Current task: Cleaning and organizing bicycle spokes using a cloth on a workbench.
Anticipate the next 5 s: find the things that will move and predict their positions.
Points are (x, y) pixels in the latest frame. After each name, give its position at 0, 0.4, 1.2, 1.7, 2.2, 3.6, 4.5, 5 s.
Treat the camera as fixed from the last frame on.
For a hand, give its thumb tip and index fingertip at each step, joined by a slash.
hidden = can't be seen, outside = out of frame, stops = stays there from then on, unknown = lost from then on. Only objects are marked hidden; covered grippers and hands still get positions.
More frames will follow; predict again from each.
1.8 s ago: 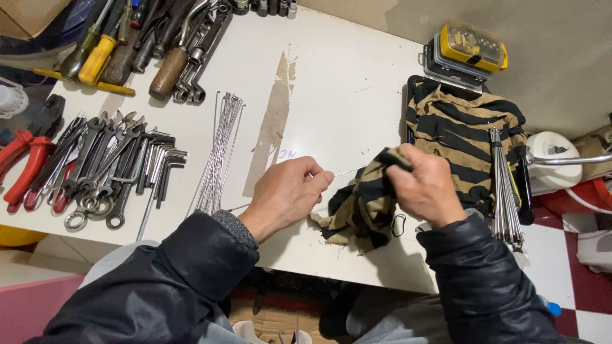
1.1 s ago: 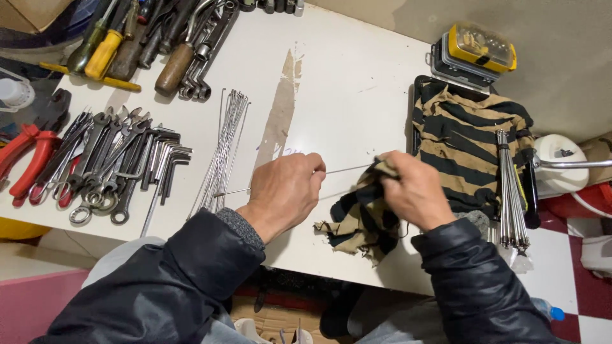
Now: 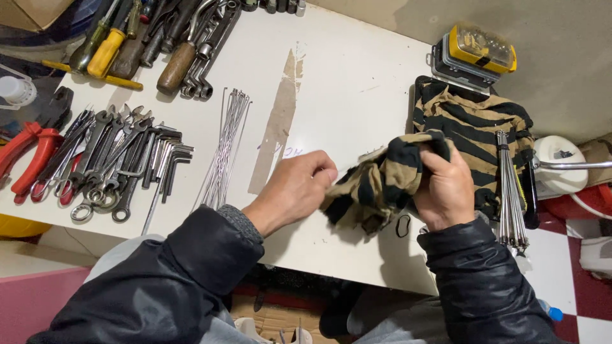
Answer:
black and tan striped rag: (384, 180) (360, 148) (366, 166) (362, 164) (378, 175) (367, 185) (374, 183) (379, 182)
single metal bicycle spoke: (330, 180) (337, 187) (320, 212) (321, 217) (331, 206) (330, 185) (329, 188) (331, 179)
left hand: (332, 175)/(336, 179) (338, 183)/(341, 186) (340, 195)/(340, 196) (343, 202)/(338, 199) (340, 199)/(343, 204) (329, 188)/(331, 193) (332, 190)/(335, 191) (330, 182)/(334, 183)
right hand: (420, 148)/(424, 140) (359, 162)/(364, 139) (374, 159)/(375, 143) (369, 160)/(372, 145) (398, 151)/(399, 140) (396, 175)/(378, 161) (391, 166)/(393, 147) (395, 160)/(404, 142)

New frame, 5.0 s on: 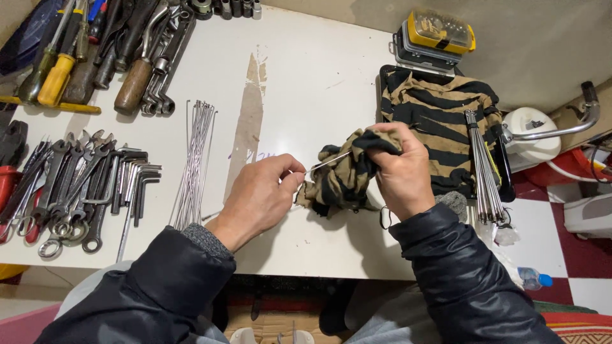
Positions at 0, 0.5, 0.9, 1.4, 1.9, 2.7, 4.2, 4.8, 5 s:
black and tan striped rag: (346, 172) (341, 178) (344, 177) (348, 191) (342, 197) (333, 162) (399, 145) (347, 168) (387, 150)
single metal bicycle spoke: (298, 175) (295, 178) (300, 178) (295, 176) (303, 163) (314, 176) (358, 177) (368, 136) (347, 186)
left hand: (297, 178)/(303, 178) (295, 181)/(300, 182) (297, 180)/(302, 180) (293, 178)/(297, 181) (282, 159)/(280, 169) (306, 180)/(313, 178) (316, 208)/(324, 217) (314, 202)/(317, 198) (315, 220)/(317, 218)
right hand: (360, 148)/(365, 129) (357, 155)/(358, 154) (371, 157)/(365, 147) (355, 163)/(357, 163) (357, 174)/(352, 171) (352, 152)/(346, 142) (442, 122)/(438, 113) (362, 151)/(364, 141) (418, 122)/(421, 115)

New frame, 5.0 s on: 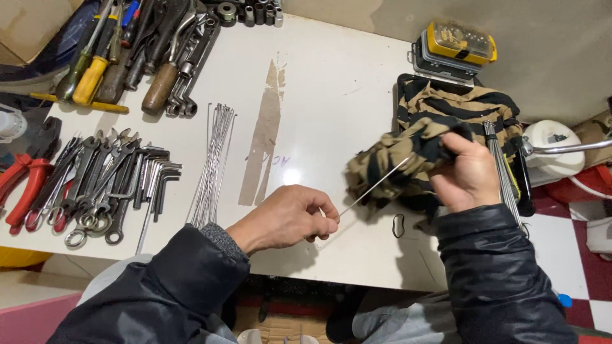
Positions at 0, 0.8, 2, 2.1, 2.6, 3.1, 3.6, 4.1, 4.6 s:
black and tan striped rag: (404, 161) (405, 165) (410, 160) (399, 160) (386, 160) (383, 167) (378, 174) (372, 161) (379, 201)
single metal bicycle spoke: (363, 195) (362, 191) (354, 183) (348, 182) (358, 151) (370, 162) (349, 163) (358, 165) (359, 179)
left hand: (331, 227)/(333, 225) (330, 216)/(336, 219) (328, 203)/(334, 202) (331, 195)/(335, 195) (315, 186)/(319, 183) (323, 189)/(330, 189) (316, 187)/(321, 183) (322, 191)/(327, 187) (319, 195)/(326, 195)
right hand: (436, 135)/(438, 127) (431, 139)/(434, 128) (434, 136)/(443, 126) (417, 139)/(423, 128) (410, 136)/(410, 133) (413, 146)/(406, 144) (426, 143)/(426, 141) (396, 152)/(398, 143) (403, 156)/(408, 150)

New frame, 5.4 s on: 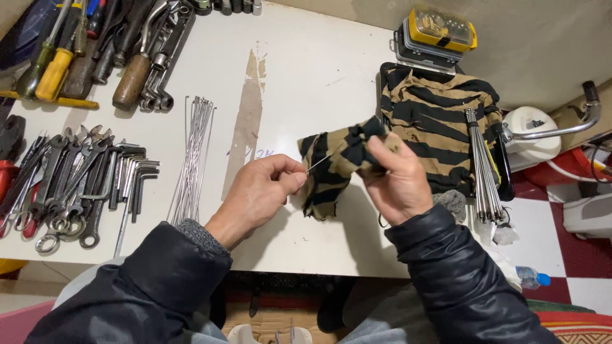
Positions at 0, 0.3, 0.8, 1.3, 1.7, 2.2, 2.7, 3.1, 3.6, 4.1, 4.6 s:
black and tan striped rag: (342, 161) (359, 157) (351, 156) (347, 157) (338, 169) (310, 189) (318, 140) (359, 137) (327, 166) (336, 162) (369, 140)
single metal bicycle spoke: (330, 157) (336, 152) (342, 153) (341, 158) (319, 151) (259, 92) (351, 126) (340, 188) (336, 167) (343, 165) (338, 193)
left hand: (298, 180)/(303, 176) (296, 180)/(302, 175) (297, 185)/(304, 179) (297, 185)/(306, 179) (277, 148)/(284, 153) (289, 144)/(295, 134) (311, 173)/(318, 167) (320, 207)/(324, 206) (315, 192)/(318, 193) (316, 200)/(314, 199) (321, 210)/(325, 217)
right hand: (372, 140)/(374, 136) (401, 127)/(408, 130) (383, 127)/(391, 124) (374, 137)/(381, 127) (364, 148)/(373, 131) (311, 185)/(314, 166) (332, 162)/(345, 145) (393, 120)/(412, 109) (330, 165)/(345, 150) (336, 165)/(352, 154) (394, 126)/(414, 117)

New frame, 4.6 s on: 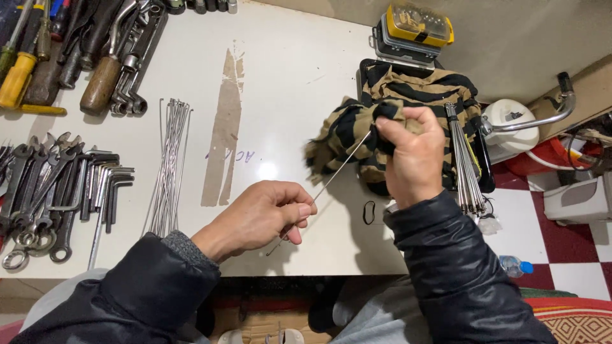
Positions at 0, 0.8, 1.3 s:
black and tan striped rag: (352, 136) (352, 141) (326, 148)
right hand: (375, 121)/(395, 111) (361, 130)/(381, 120) (358, 142)/(374, 130)

